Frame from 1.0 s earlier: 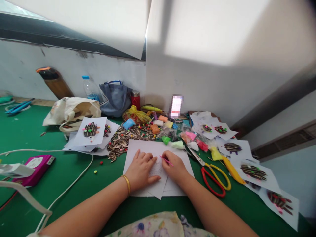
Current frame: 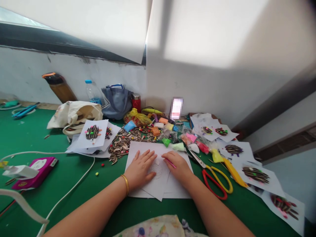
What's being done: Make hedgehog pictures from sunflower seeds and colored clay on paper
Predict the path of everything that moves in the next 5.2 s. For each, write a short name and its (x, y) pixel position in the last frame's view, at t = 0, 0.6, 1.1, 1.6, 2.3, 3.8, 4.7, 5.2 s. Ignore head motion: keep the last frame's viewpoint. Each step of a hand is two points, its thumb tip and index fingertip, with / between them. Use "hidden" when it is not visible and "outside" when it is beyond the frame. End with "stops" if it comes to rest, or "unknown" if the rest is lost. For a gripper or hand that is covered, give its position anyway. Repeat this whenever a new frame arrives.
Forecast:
pink pen: (169, 163) (165, 157) (184, 158) stops
small white paper with hedgehog sketch: (158, 179) (156, 179) (155, 178) (159, 166) (158, 158) (159, 154) (163, 157) (157, 162)
left hand: (153, 173)/(158, 156) (153, 172)/(158, 154) (156, 173)/(158, 155) (154, 156)/(152, 152) (154, 154)/(151, 146) (154, 154)/(155, 154) (153, 173)/(156, 152) (153, 174)/(156, 153)
right hand: (166, 160)/(161, 157) (168, 170)/(164, 165) (166, 175)/(165, 166) (168, 165)/(168, 152) (169, 149)/(167, 145) (168, 154)/(165, 151) (175, 146)/(175, 143) (175, 132)/(177, 132)

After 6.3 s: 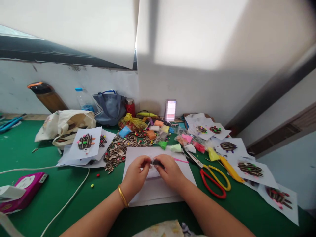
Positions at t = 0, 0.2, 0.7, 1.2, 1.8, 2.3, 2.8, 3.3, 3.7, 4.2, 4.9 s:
right hand: (157, 166)/(153, 162) (156, 165)/(153, 163) (156, 166)/(153, 165) (156, 167)/(154, 167) (156, 170)/(154, 169) stops

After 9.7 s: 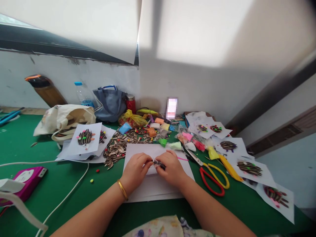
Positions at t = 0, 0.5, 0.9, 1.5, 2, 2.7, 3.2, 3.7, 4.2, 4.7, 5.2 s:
small bag of black clay: (159, 164) (159, 164) (167, 147) (163, 146) (158, 159) (163, 154) (167, 143) (155, 159) (155, 160) (157, 159) (171, 135)
left hand: (152, 163)/(151, 164) (151, 162)/(150, 164) (149, 158)/(145, 160) (148, 158)/(145, 160) (148, 158)/(151, 158) (150, 159)/(150, 160) (146, 156)/(146, 162) (151, 160)/(152, 159) (148, 158)/(148, 160) (145, 153)/(147, 156) (145, 153)/(150, 155)
right hand: (157, 165)/(155, 163) (157, 164)/(156, 162) (166, 150)/(164, 145) (165, 148)/(161, 143) (157, 161)/(154, 156) (163, 156)/(160, 149) (170, 147)/(165, 141) (157, 162)/(151, 157) (157, 162)/(152, 158) (157, 161)/(153, 156) (171, 135)/(169, 134)

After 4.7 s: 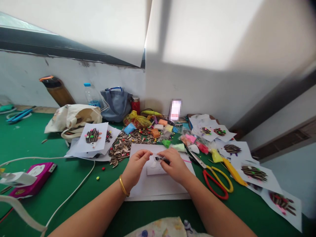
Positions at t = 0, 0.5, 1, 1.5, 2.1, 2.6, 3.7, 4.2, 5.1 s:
small bag of black clay: (161, 159) (175, 136) (176, 139) stops
left hand: (150, 153)/(152, 155) (150, 152)/(154, 155) (154, 156)/(157, 159) (153, 156)/(151, 165) (153, 157)/(153, 161) (155, 159)/(153, 162) (155, 161)/(153, 163) (154, 164)/(156, 163) (154, 164)/(156, 163)
right hand: (161, 161)/(157, 156) (175, 136)/(172, 135) (167, 156)/(162, 149) (163, 162)/(158, 157) stops

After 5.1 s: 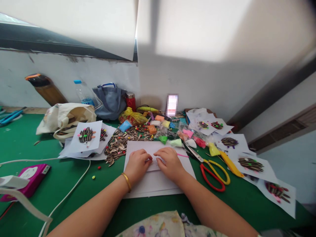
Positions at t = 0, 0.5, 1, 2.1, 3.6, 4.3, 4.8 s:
small bag of pink clay: (188, 133) (188, 133) (188, 133) (188, 133) (188, 133) (184, 133) (156, 151)
left hand: (150, 161)/(152, 160) (151, 159)/(153, 160) (147, 158)/(151, 155) (148, 154)/(148, 154) (146, 153)/(148, 152) (146, 152)/(147, 152) (149, 154)/(150, 151)
right hand: (159, 159)/(154, 156) (159, 159)/(154, 156) (158, 164)/(151, 163) (171, 137)/(170, 131) (175, 144)/(175, 141) (187, 132)/(190, 132) (160, 152)/(157, 144)

